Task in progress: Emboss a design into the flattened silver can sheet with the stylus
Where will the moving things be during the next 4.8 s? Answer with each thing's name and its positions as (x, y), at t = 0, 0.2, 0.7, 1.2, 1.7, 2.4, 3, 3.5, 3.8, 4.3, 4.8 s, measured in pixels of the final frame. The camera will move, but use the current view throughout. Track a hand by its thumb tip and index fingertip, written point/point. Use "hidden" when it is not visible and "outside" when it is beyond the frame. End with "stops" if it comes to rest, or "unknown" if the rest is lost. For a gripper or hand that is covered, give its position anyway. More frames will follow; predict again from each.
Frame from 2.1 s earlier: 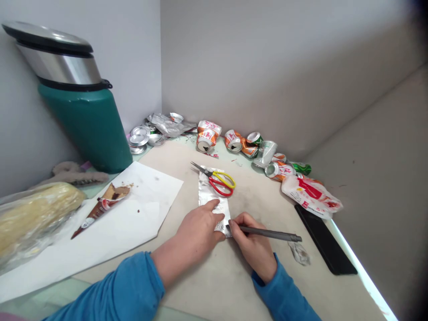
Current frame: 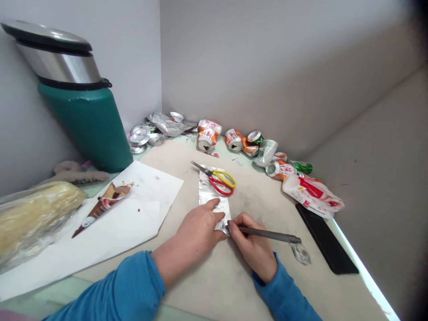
grey metal stylus pen: (266, 235) (266, 235) (265, 235) (279, 237) (256, 238) (254, 228) (262, 223) stops
crumpled grey wipe: (302, 253) (302, 253) (302, 253) (302, 253) (302, 253) (302, 253) (302, 253) (302, 248) (294, 242) (209, 227) (208, 227)
left hand: (222, 234)/(224, 223) (222, 234)/(224, 223) (221, 233)/(225, 222) (221, 232)/(221, 223) (212, 272)/(214, 238) (222, 280)/(213, 241) (217, 269)/(220, 241) (215, 267)/(220, 243) (223, 272)/(222, 244) (222, 271)/(217, 242) (217, 272)/(210, 239)
right hand: (229, 222)/(233, 233) (229, 222)/(234, 234) (229, 223)/(234, 235) (241, 212)/(239, 213) (249, 213)/(243, 202) (264, 216)/(257, 197) (226, 232)/(222, 234) (300, 248)/(298, 242) (296, 243)/(294, 245) (216, 229)/(208, 231) (215, 229)/(210, 235)

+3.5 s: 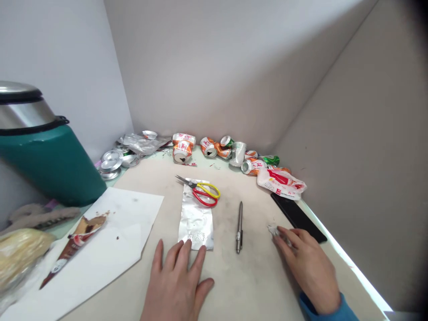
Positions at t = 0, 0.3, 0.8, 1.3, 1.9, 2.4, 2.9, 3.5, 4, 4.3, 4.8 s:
crumpled grey wipe: (277, 233) (270, 229) (193, 237) (194, 237) (191, 239) (196, 234) (204, 229) (206, 237) (197, 237) (207, 242) (204, 243)
left hand: (203, 274)/(205, 249) (210, 276)/(207, 249) (209, 275)/(202, 249) (205, 278)/(195, 248) stops
right hand: (275, 233)/(274, 229) (271, 230)/(271, 232) (199, 236)/(192, 240) (198, 237)/(194, 244) (191, 239)/(190, 246) (195, 231)/(195, 240) (205, 228)/(204, 235) (207, 234)/(205, 241) (194, 233)/(194, 240) (208, 241)/(205, 250) (204, 241)/(205, 252)

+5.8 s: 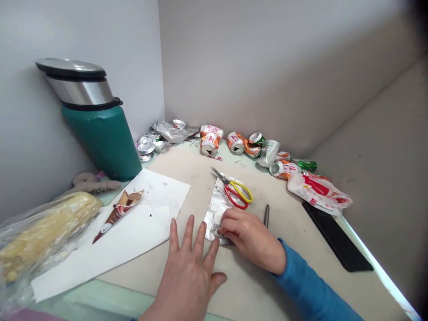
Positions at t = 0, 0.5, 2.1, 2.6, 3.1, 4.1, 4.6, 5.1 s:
crumpled grey wipe: (219, 232) (230, 244) (239, 265) (239, 265) (239, 265) (234, 236) (256, 256) (282, 241)
red and white plastic bag: (319, 193) (319, 193) (319, 193) (320, 189) (321, 184) (325, 185) stops
right hand: (224, 230)/(220, 236) (240, 248)/(236, 259) (322, 226)/(335, 219) unknown

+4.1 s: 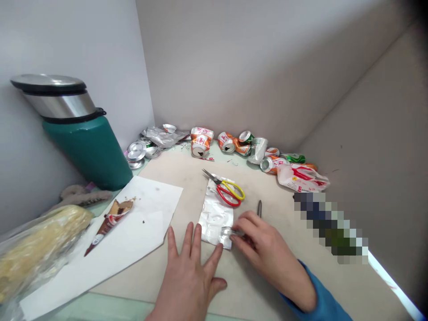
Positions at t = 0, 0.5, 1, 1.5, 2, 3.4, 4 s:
crumpled grey wipe: (227, 235) (249, 251) (274, 234) (274, 221) (273, 206) stops
flattened silver can sheet: (217, 213) (217, 213) (217, 213) (217, 213) (218, 203) (229, 198) (229, 198)
ice cream cone in brown wrapper: (110, 223) (110, 223) (110, 223) (110, 223) (110, 223) (114, 213) (117, 220)
left hand: (229, 280)/(222, 244) (228, 277)/(222, 245) (226, 273)/(221, 246) (227, 275)/(222, 245) (209, 263)/(210, 227) (107, 221)/(105, 221) (108, 232)/(130, 240)
right hand: (234, 235)/(233, 237) (258, 253)/(257, 261) (281, 228)/(278, 227) (271, 199)/(270, 194) (237, 226)/(226, 219) (261, 210)/(256, 200) (260, 216)/(255, 206)

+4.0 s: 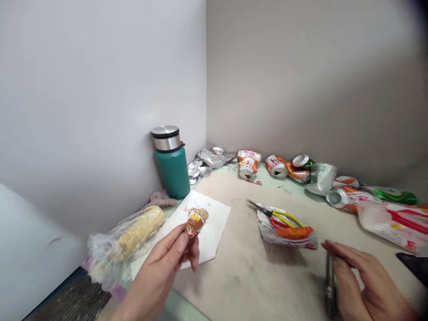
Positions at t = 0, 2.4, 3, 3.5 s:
ice cream cone in brown wrapper: (194, 225) (269, 270) (256, 264) (252, 262)
left hand: (190, 232)/(200, 243) (256, 297)/(255, 294) (254, 267)/(251, 268) (248, 262)/(252, 260)
right hand: (335, 264)/(325, 248) (252, 280)/(246, 279) (254, 281)/(249, 270) (260, 281)/(258, 264)

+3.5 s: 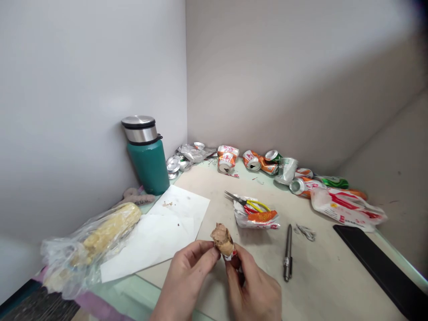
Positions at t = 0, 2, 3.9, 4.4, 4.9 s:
flattened silver can sheet: (256, 215) (256, 215) (245, 230) stops
ice cream cone in brown wrapper: (225, 246) (220, 274) hidden hidden (188, 261)
left hand: (221, 246)/(226, 244) outside unknown
right hand: (232, 261)/(231, 247) (220, 293)/outside (264, 258)/(251, 253) (256, 267)/(248, 265) (258, 272)/(248, 267)

